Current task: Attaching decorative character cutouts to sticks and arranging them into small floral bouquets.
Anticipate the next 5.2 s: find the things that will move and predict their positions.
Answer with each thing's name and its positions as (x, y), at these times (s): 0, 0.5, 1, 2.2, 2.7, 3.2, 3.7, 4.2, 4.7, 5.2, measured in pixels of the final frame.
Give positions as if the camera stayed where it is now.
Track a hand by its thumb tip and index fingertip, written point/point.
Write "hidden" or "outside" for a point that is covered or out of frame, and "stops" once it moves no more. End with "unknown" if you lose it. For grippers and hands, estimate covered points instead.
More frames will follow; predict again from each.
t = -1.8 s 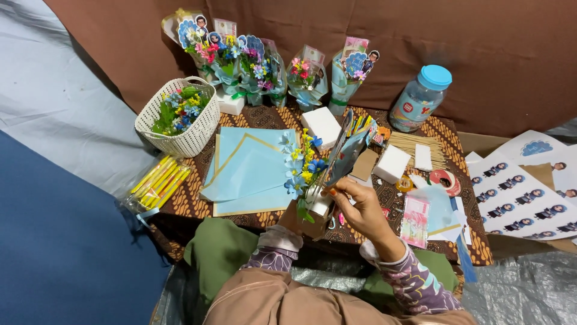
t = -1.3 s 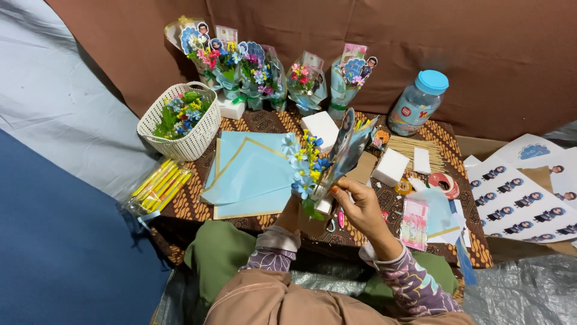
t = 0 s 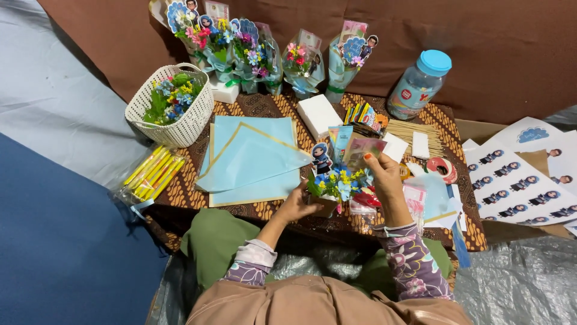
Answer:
small flower bouquet with cardboard base and character cutout: (339, 180) (335, 180) (336, 181) (332, 174) (333, 168) (328, 170) (321, 182) (309, 174) (295, 146) (328, 159)
light blue scissors: (327, 206) (327, 206) (327, 206) (327, 206) (327, 206) (327, 206) (326, 209) (330, 193) (331, 176) (355, 157)
red tape dispenser: (365, 199) (365, 199) (365, 199) (365, 199) (365, 199) (365, 199) (365, 199) (365, 199) (365, 199) (375, 179)
left hand: (322, 215)/(319, 193) (322, 215)/(319, 196) (321, 214)/(318, 193) (317, 207)/(314, 187) (323, 192)/(317, 176) (322, 195)/(315, 180) (314, 206)/(306, 181) (298, 202)/(292, 187) (289, 175)/(278, 158) (316, 187)/(311, 169)
right hand: (363, 154)/(360, 155) (359, 156)/(357, 152) (350, 143)/(354, 141) (366, 136)/(374, 113) (338, 201)/(340, 183) (336, 199)/(339, 189) (327, 207)/(330, 203) (327, 207)/(329, 202) (326, 196)/(334, 191) (344, 174)/(351, 171)

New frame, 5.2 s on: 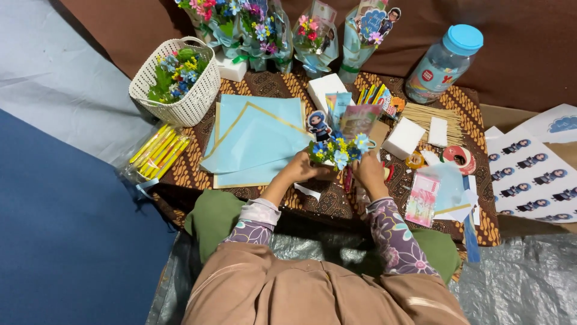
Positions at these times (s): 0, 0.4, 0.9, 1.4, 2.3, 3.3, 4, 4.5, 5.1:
small flower bouquet with cardboard base and character cutout: (337, 147) (331, 154) (334, 152) (334, 152) (333, 155) (341, 134) (340, 116) (338, 102) (344, 138)
left hand: (323, 176)/(319, 156) (320, 180)/(315, 163) (323, 183)/(312, 177) (317, 179)/(304, 140) (330, 119)/(334, 104) (214, 176)/(192, 176) (278, 171)/(267, 157) (283, 184)/(272, 166) (281, 187)/(266, 168)
right hand: (353, 162)/(361, 160) (339, 186)/(342, 179) (331, 182)/(340, 187) (333, 183)/(342, 185) (332, 183)/(339, 183) (330, 172)/(337, 162) (336, 158)/(350, 142) (330, 144)/(342, 129) (331, 171)/(345, 159)

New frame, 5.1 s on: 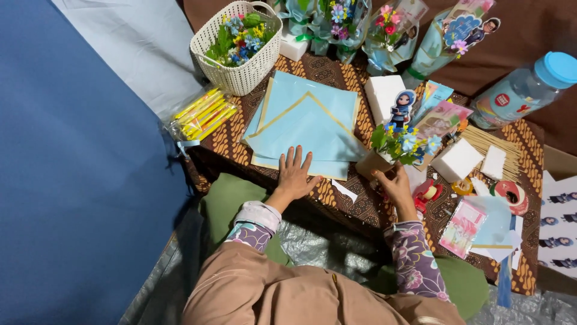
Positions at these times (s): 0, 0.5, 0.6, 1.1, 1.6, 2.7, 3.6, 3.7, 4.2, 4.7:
small flower bouquet with cardboard base and character cutout: (402, 142) (434, 107) (440, 98) (397, 143) (401, 142) (397, 148) stops
left hand: (322, 176)/(309, 153) (322, 175)/(308, 155) (321, 176)/(307, 155) (321, 177)/(308, 156) (322, 182)/(309, 156) (288, 170)/(266, 150) (268, 123)/(248, 114) (264, 120)/(248, 115) (264, 130)/(251, 116) (314, 173)/(299, 155)
right hand: (377, 172)/(393, 164) (393, 143)/(409, 132) (398, 140)/(410, 129) (374, 178)/(387, 170) (378, 175)/(393, 165) (302, 174)/(316, 152) (303, 164)/(326, 146) (303, 162)/(325, 146) (306, 165)/(328, 148) (346, 186)/(354, 183)

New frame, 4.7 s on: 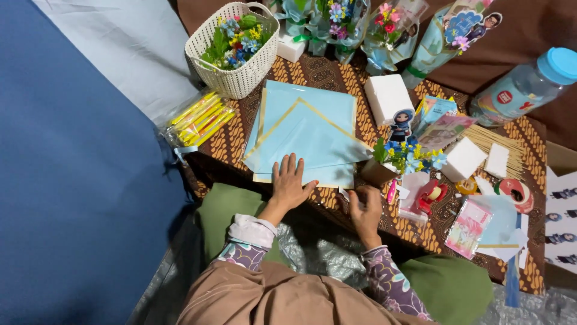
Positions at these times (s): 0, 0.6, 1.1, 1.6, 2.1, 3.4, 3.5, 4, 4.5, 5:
small flower bouquet with cardboard base and character cutout: (406, 155) (406, 155) (403, 126) (332, 113) (312, 132) (309, 138) stops
left hand: (317, 180)/(301, 161) (330, 192)/(319, 168) (329, 190)/(319, 168) (322, 195)/(306, 178) (311, 198)/(294, 172) (310, 198)/(294, 174) stops
right hand: (350, 192)/(358, 189) (379, 185)/(395, 178) (386, 171)/(401, 157) (329, 160)/(330, 153) (316, 167)/(318, 166) (315, 172)/(326, 166) (316, 174)/(327, 169) (316, 174)/(326, 171) (316, 171)/(324, 169) (315, 170)/(321, 168)

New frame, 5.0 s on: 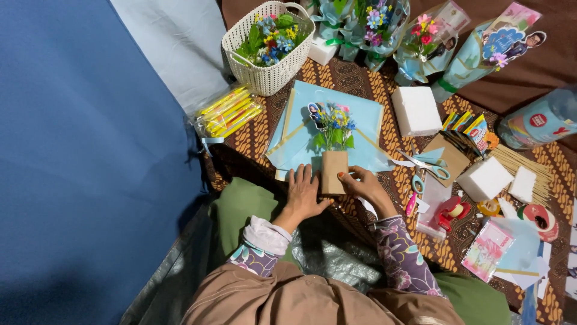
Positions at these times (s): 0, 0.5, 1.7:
left hand: (329, 201)/(316, 178) (328, 201)/(314, 175) (291, 169)/(291, 180)
right hand: (339, 174)/(344, 173) (335, 175)/(350, 153) (332, 176)/(335, 165)

